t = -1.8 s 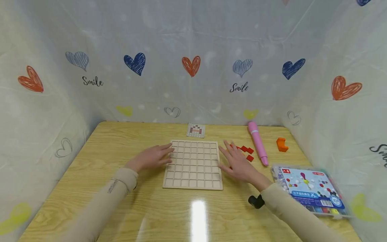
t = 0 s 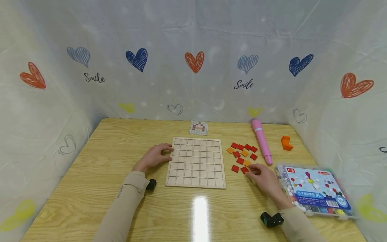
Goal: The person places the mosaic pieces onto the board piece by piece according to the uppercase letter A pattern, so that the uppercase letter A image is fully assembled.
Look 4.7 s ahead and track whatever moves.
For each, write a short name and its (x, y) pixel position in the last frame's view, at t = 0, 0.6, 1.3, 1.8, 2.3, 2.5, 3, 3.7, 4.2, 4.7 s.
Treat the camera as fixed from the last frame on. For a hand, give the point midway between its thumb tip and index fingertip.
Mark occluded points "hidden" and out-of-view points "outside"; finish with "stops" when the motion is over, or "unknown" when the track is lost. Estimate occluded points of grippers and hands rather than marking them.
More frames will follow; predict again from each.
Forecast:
red square mosaic tile: (244, 170) (245, 169) (245, 169) (242, 164) (223, 150) (212, 146) (199, 143) stops
right hand: (246, 170) (245, 171) (245, 171) (242, 165) (222, 150) (211, 146) (198, 142) stops

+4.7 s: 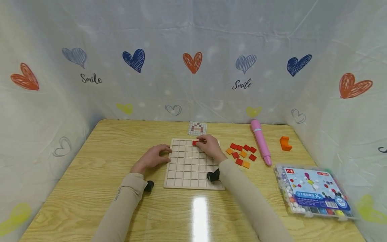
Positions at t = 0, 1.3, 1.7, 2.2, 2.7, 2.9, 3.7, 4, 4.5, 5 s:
red square mosaic tile: (234, 169) (234, 169) (234, 169) (234, 169) (234, 169) (234, 170) (225, 157) (215, 152) (206, 149) (197, 149)
right hand: (195, 141) (241, 167) (237, 169) (234, 169) (233, 170) (234, 170) (223, 158) (214, 153) (205, 150) (195, 149)

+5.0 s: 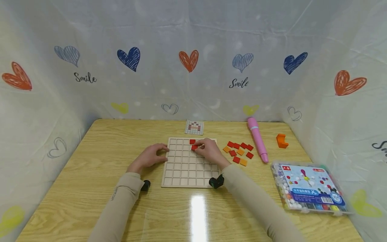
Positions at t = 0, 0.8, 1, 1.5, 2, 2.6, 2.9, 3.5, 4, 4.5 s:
red square mosaic tile: (194, 148) (185, 147) stops
right hand: (193, 147) (185, 147) (185, 147) (184, 147) (189, 149) (217, 159) (233, 157) (241, 158) stops

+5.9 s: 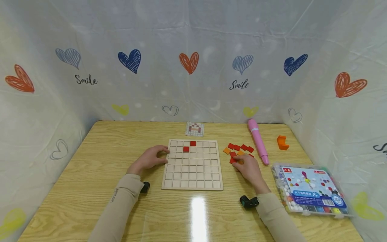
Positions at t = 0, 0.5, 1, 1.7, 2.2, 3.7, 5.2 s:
red square mosaic tile: (233, 161) (231, 160) (227, 154) (210, 147) (200, 149) stops
right hand: (232, 161) (231, 160) (226, 154) (208, 146) (199, 148) (197, 148) (240, 157)

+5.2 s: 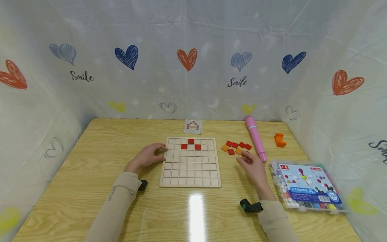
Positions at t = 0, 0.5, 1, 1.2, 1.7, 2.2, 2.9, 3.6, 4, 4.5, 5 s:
red square mosaic tile: (231, 152) (231, 152) (231, 152) (230, 151) (230, 152) (227, 155) (226, 156) (226, 157) (227, 157) (223, 152) (198, 148)
right hand: (238, 155) (232, 153) (232, 151) (231, 150) (229, 152) (226, 155) (225, 157) (226, 157) (226, 157) (221, 152) (196, 148)

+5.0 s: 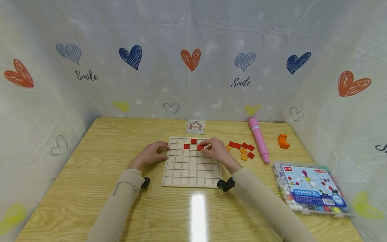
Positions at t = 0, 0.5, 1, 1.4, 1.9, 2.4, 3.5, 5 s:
red square mosaic tile: (200, 148) (183, 152) (179, 152) stops
right hand: (198, 149) (182, 152) (178, 152) (178, 152) (179, 152) (200, 151) (256, 158) (250, 157)

